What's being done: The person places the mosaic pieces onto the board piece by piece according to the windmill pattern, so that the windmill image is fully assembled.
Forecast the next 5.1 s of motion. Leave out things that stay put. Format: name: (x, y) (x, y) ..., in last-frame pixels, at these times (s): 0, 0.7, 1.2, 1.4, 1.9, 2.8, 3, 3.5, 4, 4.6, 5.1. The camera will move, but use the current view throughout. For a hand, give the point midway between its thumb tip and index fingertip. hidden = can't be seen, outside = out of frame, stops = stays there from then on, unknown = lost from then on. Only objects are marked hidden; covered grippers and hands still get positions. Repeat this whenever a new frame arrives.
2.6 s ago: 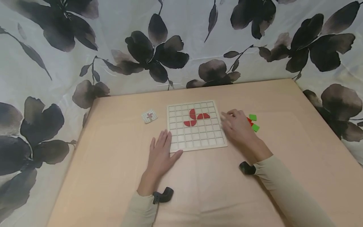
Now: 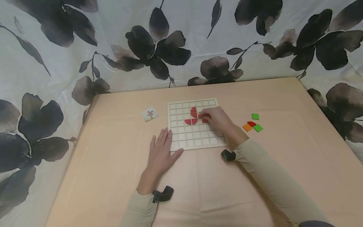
red quarter-circle tile: (251, 124) (251, 124) (251, 124) (251, 124) (251, 124) (251, 124) (250, 123) (244, 117) (209, 122) (203, 126) (203, 126)
right hand: (200, 118) (204, 120) (203, 121) (203, 121) (213, 121) (249, 125) (250, 124) (244, 119) (209, 122) (202, 125) (201, 127)

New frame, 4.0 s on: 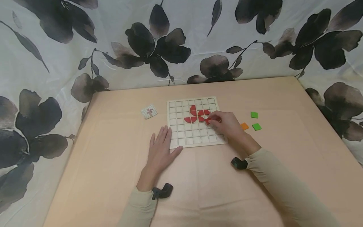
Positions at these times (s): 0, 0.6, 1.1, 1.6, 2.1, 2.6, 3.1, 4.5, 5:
red quarter-circle tile: (208, 120) (202, 125) stops
green square tile: (254, 115) (254, 115) (254, 115) (254, 115) (254, 115) (253, 114) (221, 117) (196, 125) (196, 125)
right hand: (209, 120) (202, 124) (201, 125) (213, 120) (257, 115) (255, 115) (223, 118) (196, 126) (197, 126)

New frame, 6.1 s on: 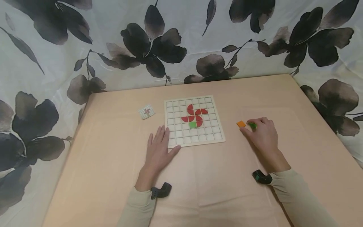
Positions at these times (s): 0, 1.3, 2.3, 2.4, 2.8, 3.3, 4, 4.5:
orange square tile: (241, 124) (219, 124) (194, 131) stops
green square tile: (253, 125) (253, 125) (253, 125) (253, 125) (253, 125) (253, 125) (254, 124) (246, 120)
right hand: (245, 127) (222, 126) (196, 130) (195, 130) (195, 130) (219, 125) (257, 128) (250, 124)

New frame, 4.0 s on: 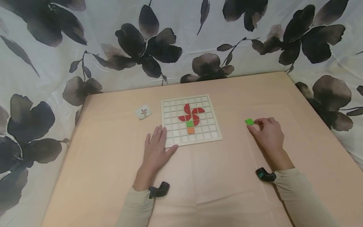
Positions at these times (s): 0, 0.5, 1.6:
green square tile: (250, 122) (242, 118) (191, 137)
right hand: (253, 125) (245, 121) (193, 137)

